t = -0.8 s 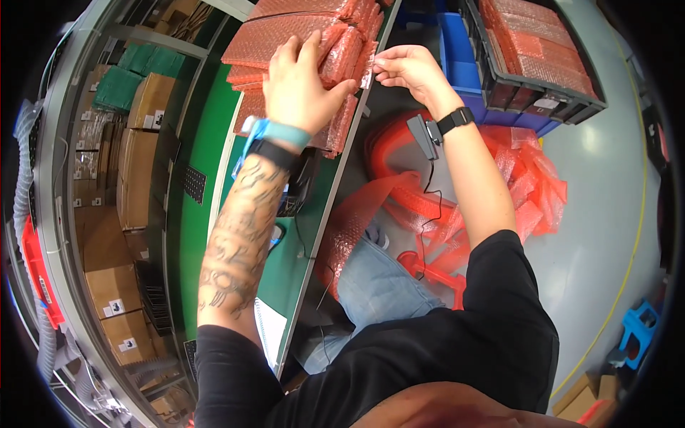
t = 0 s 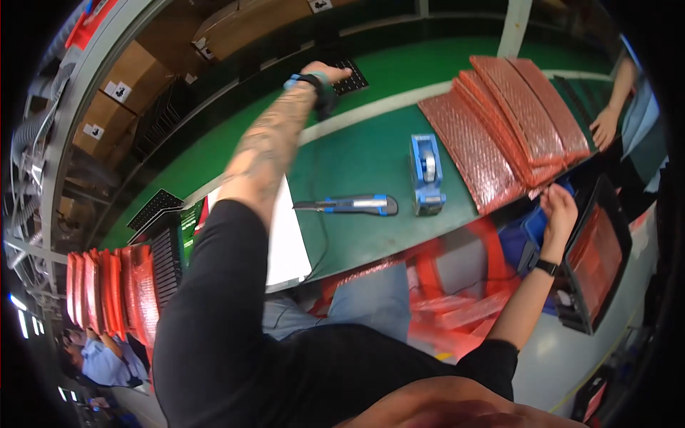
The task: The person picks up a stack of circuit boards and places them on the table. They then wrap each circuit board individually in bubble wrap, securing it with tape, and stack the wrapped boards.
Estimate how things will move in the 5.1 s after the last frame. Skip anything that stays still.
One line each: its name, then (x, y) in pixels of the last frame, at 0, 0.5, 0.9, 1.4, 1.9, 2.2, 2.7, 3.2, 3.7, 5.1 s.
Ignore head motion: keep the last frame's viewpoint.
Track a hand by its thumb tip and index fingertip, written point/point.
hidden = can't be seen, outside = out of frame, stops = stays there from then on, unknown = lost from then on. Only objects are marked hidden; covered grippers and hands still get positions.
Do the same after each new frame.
black perforated circuit board: (346, 76) (357, 67) (330, 76) (180, 233) (164, 221) (177, 218) (183, 216) (159, 214) stops
piece of clear tape: (537, 192) (542, 204) (530, 194) hidden hidden hidden hidden (533, 184) (542, 183) (535, 164)
left hand: (354, 72)/(332, 78) (375, 86)/(361, 86) (319, 80)/(315, 88) (141, 271)/(136, 257) (135, 252)/(134, 246) (150, 244)/(148, 239) (153, 234)/(150, 229) (141, 212)/(137, 191) (538, 178)/(565, 153) (539, 161)/(568, 134)
right hand: (553, 191)/(553, 187) (556, 201)/(556, 197) (551, 193)/(549, 189) (555, 181)/(553, 177) (565, 183)/(561, 183) (584, 181)/(578, 181) (578, 188)/(573, 190) (553, 187)/(553, 182) (550, 184)/(550, 179) (536, 166)/(541, 159)

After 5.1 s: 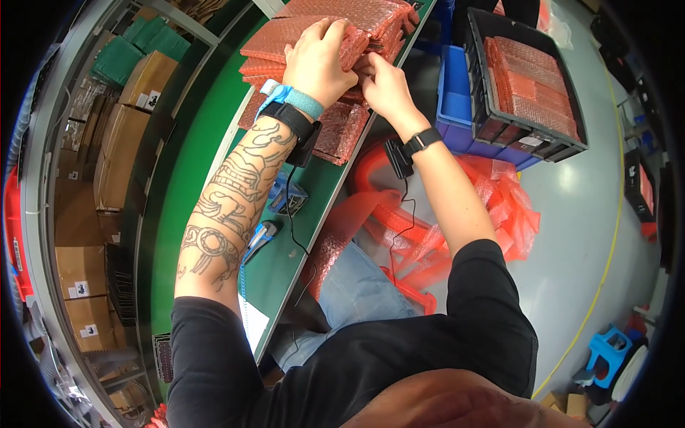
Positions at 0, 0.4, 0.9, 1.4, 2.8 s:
long red bubble wrap strip: (340, 230) (340, 230) (340, 230) (340, 230) (372, 253)
left hand: (348, 70)/(345, 21) (351, 71)/(350, 23) (353, 71)/(354, 25) (360, 81)/(365, 38) (324, 297)/(322, 295)
right hand: (361, 74)/(361, 63) (364, 97)/(356, 79) (359, 99)/(353, 82) (385, 140)/(384, 133) (410, 297)/(375, 296)

